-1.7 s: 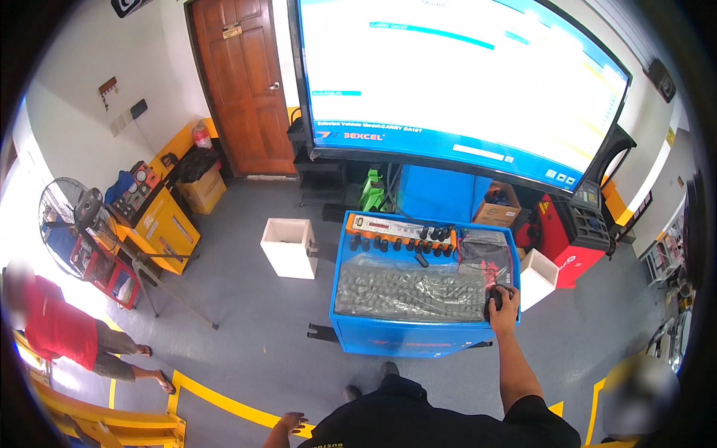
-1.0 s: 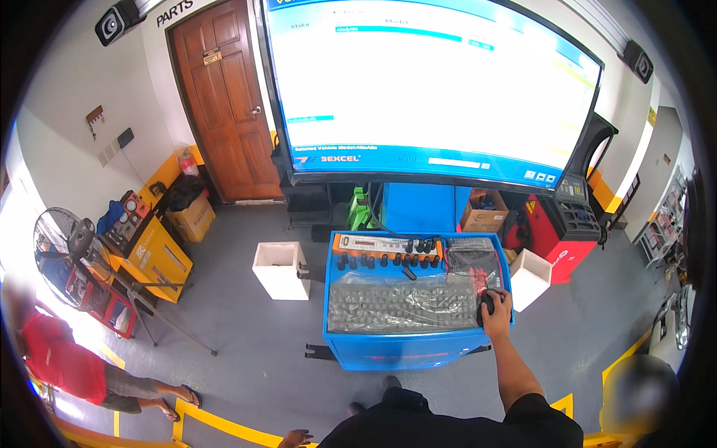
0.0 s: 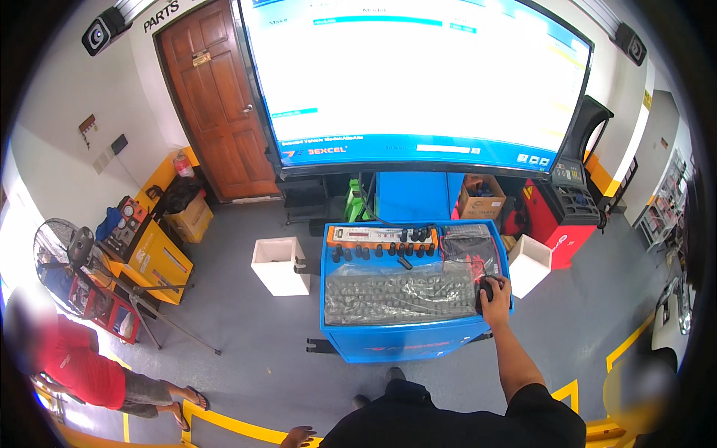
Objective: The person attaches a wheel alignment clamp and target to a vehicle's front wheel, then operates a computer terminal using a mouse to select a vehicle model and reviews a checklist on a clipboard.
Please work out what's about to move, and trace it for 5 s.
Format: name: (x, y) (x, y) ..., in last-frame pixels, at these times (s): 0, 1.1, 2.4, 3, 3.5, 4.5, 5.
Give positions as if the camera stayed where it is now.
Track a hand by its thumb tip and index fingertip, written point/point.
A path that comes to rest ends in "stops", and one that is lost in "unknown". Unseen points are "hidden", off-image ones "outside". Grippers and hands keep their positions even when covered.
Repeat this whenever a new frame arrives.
left hand: (308, 437)/(317, 431) (308, 437)/(315, 437) (324, 438)/(327, 429) (333, 438)/(331, 435) (324, 437)/(329, 428) outside (320, 441)/(324, 437)

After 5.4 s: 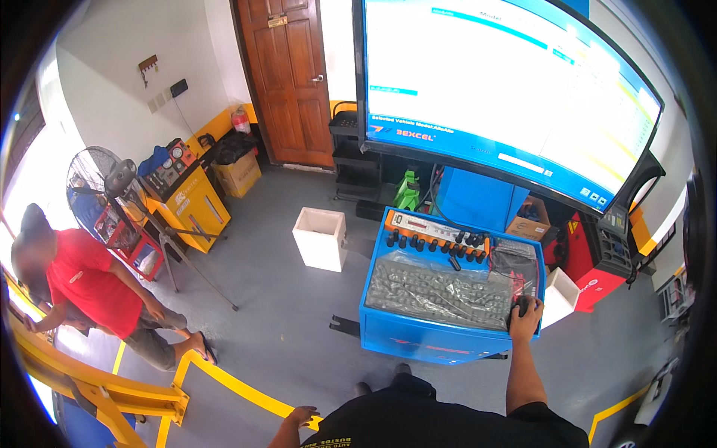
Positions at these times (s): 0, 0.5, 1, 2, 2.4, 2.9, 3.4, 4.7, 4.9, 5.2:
left hand: (314, 420)/(322, 413) (313, 424)/(322, 413) (321, 425)/(326, 422) (306, 423)/(310, 419) (311, 420)/(316, 416) (309, 423)/(313, 418) (308, 424)/(312, 419) (311, 422)/(323, 419) (316, 417)/(324, 412) (328, 398)/(333, 393)

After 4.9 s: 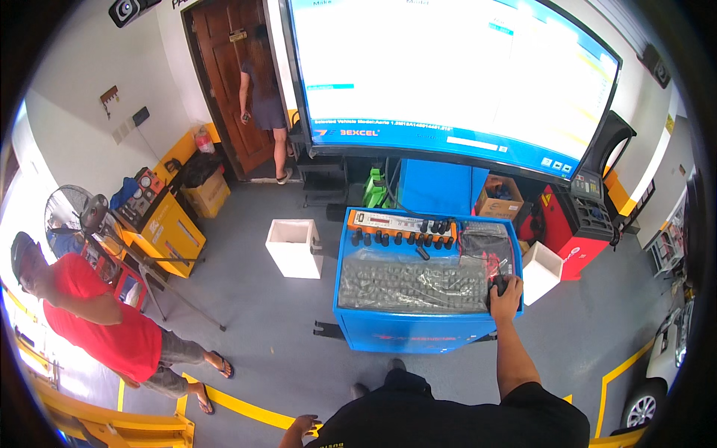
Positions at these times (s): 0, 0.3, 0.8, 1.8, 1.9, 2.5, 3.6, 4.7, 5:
left hand: (316, 424)/(323, 418) (324, 403)/(328, 398) (375, 414)/(404, 408) (312, 357)/(314, 343) (308, 367)/(309, 357) (316, 422)/(320, 420) (308, 417)/(311, 412) (311, 418)/(316, 415) (315, 422)/(319, 419)

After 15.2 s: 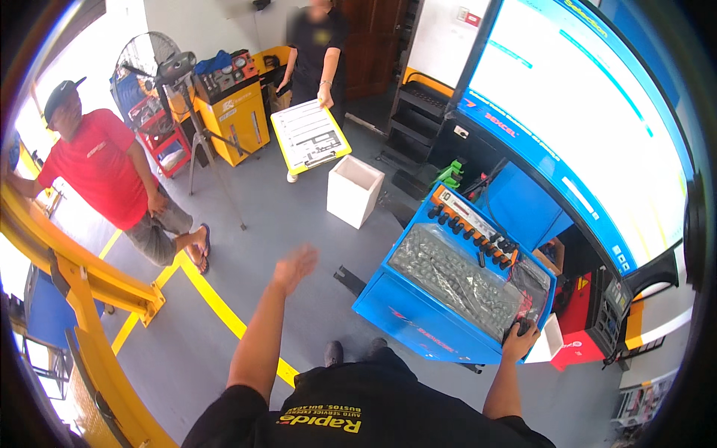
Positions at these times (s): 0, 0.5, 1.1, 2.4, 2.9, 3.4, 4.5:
yellow clipboard with inspection form: (309, 136) (302, 168) (280, 181) (395, 263) (382, 261) (388, 241) (388, 242)
left hand: (303, 248)/(310, 245) (308, 199)/(309, 195) (231, 232)/(234, 222) (384, 154)/(383, 172) (293, 140)/(344, 157) (311, 237)/(338, 227) (315, 244)/(339, 238)
right hand: (519, 325)/(531, 321) (521, 326)/(533, 322) (518, 329)/(531, 324) (458, 263)/(437, 261) (456, 282)/(435, 275) (453, 280)/(437, 268) (521, 302)/(530, 295)

